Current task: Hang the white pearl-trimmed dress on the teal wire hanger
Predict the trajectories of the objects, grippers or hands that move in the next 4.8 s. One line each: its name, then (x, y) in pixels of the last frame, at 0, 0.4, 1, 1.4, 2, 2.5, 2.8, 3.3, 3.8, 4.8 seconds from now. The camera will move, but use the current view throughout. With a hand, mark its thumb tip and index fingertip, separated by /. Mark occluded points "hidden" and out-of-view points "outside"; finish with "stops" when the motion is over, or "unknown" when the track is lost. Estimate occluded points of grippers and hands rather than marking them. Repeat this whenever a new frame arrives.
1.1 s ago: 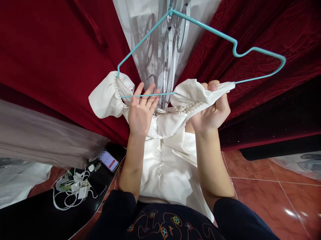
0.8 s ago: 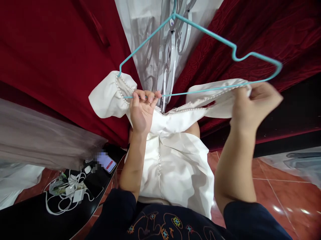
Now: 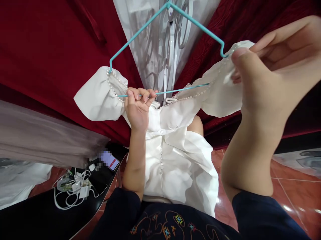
white pearl-trimmed dress: (164, 135) (165, 135) (162, 135) (165, 137) (166, 135) (166, 137) (167, 136) (165, 133) (163, 142) (165, 139)
teal wire hanger: (167, 92) (165, 94) (165, 90) (166, 94) (159, 95) (166, 96) (167, 94) (166, 95) (170, 93) (171, 92)
left hand: (127, 87)/(137, 101) (127, 87)/(138, 102) (131, 91)/(142, 99) (127, 91)/(105, 75) (108, 94)/(114, 95) (115, 102)/(131, 86) (116, 103)/(128, 82) (118, 86)/(141, 77) (131, 94)/(140, 85) (111, 73)/(115, 67)
right hand: (232, 54)/(242, 64) (217, 59)/(216, 70) (205, 82)/(181, 84) (210, 86)/(185, 92) (204, 87)/(179, 94) (201, 94)/(186, 93) (214, 78)/(240, 58) (265, 53)/(261, 55) (236, 81)/(220, 93) (236, 83)/(209, 99)

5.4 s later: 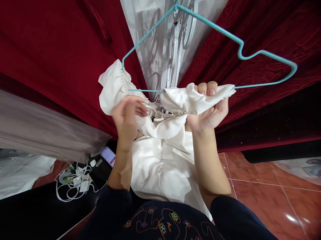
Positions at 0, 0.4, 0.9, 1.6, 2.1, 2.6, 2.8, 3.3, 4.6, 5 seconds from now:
white pearl-trimmed dress: (162, 139) (164, 140) (167, 131) (161, 132) (160, 133) (164, 130) (163, 131) (164, 133) (164, 129) (163, 134)
teal wire hanger: (172, 91) (171, 91) (167, 91) (166, 91) (163, 92) (163, 91) (165, 90) (169, 92) (164, 91) (165, 90)
left hand: (133, 94)/(145, 98) (132, 91)/(139, 87) (125, 87)/(135, 98) (123, 89)/(131, 99) (121, 88)/(131, 98) (123, 86)/(133, 96) (124, 87)/(135, 95) (128, 86)/(114, 68) (117, 93)/(117, 91) (127, 83)/(132, 84)
right hand: (234, 85)/(210, 97) (226, 87)/(215, 100) (286, 49)/(293, 47) (210, 74)/(231, 71) (189, 99)/(194, 105) (199, 81)/(180, 88) (209, 77)/(189, 86) (212, 82)/(196, 97) (204, 82)/(191, 97) (208, 83)/(192, 94)

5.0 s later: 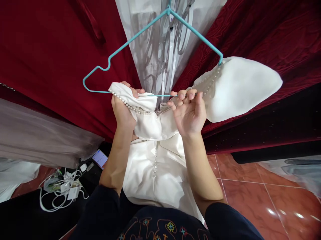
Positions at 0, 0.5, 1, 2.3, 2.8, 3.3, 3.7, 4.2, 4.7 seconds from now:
teal wire hanger: (160, 95) (160, 98) (157, 101) (165, 100) (167, 99) (166, 99) (166, 100) (161, 98) (165, 97)
left hand: (121, 86)/(127, 87) (117, 88)/(129, 95) (102, 88)/(125, 96) (89, 71)/(89, 59) (139, 94)/(150, 98) (125, 93)/(132, 107) (127, 96)/(135, 110) (125, 90)/(131, 104) (131, 95)/(139, 101)
right hand: (202, 90)/(187, 100) (213, 88)/(253, 56) unknown

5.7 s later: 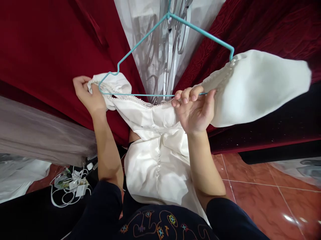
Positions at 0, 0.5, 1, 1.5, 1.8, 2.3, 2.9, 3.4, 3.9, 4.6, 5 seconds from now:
white pearl-trimmed dress: (161, 135) (155, 141) (153, 141) (157, 140) (156, 138) (160, 139) (159, 142) (160, 141) (157, 140) (160, 138) (161, 135)
teal wire hanger: (165, 95) (162, 98) (161, 98) (158, 96) (159, 97) (161, 97) (168, 97) (170, 97) (169, 97) (170, 94) (163, 96)
left hand: (99, 83)/(94, 84) (133, 96)/(130, 93) (117, 97)/(133, 98) (113, 92)/(126, 92) (113, 92)/(128, 94) (113, 89)/(126, 93) (133, 97)/(136, 96) (121, 103)/(121, 101) (108, 66)/(103, 73) (135, 88)/(149, 97) (125, 84)/(132, 101)
right hand: (223, 85)/(193, 104) (206, 87)/(193, 103) (193, 94)/(182, 96) (206, 77)/(217, 56) (223, 68)/(218, 67) (257, 67)/(250, 71) (216, 89)/(209, 91) (221, 88)/(215, 92) (218, 90)/(213, 94) (220, 86)/(210, 92) (251, 72)/(258, 71)

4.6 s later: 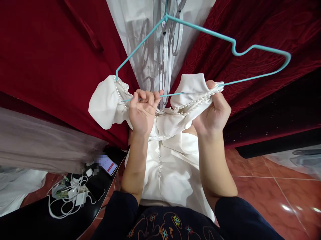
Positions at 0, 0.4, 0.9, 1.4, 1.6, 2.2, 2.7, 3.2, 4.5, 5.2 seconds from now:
teal wire hanger: (168, 95) (161, 96) (158, 98) (160, 98) (159, 97) (164, 97) (164, 97) (160, 96) (161, 98) (167, 97)
left hand: (133, 90)/(147, 99) (123, 86)/(131, 103) (123, 87)/(132, 104) (126, 89)/(134, 104) (127, 89)/(133, 102) (143, 103)/(148, 106) (89, 82)/(92, 73) (136, 102)/(127, 107) (138, 99)/(137, 101) (95, 104)/(93, 104)
right hand: (215, 85)/(207, 90) (243, 71)/(249, 70) (213, 64)/(224, 62) (203, 75)/(209, 79) (180, 130)/(172, 125) (204, 90)/(189, 93) (212, 87)/(194, 95) (198, 89)/(185, 96) (226, 84)/(220, 83) (225, 85)/(219, 90)

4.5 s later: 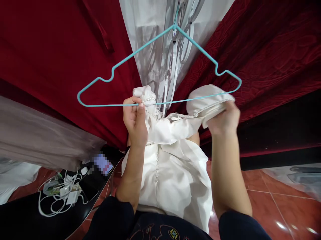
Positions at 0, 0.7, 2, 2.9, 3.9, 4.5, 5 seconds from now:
left hand: (143, 102)/(141, 104) (99, 103)/(97, 103) (142, 99)/(145, 105) (138, 95)/(140, 105) (140, 94)/(141, 103) (129, 104)/(117, 92) (94, 79)/(97, 91)
right hand: (229, 94)/(224, 93) (229, 95)/(223, 100) (216, 94)/(209, 99) (226, 80)/(243, 76) (189, 90)/(192, 107) (193, 89)/(199, 106) (193, 91)/(199, 109)

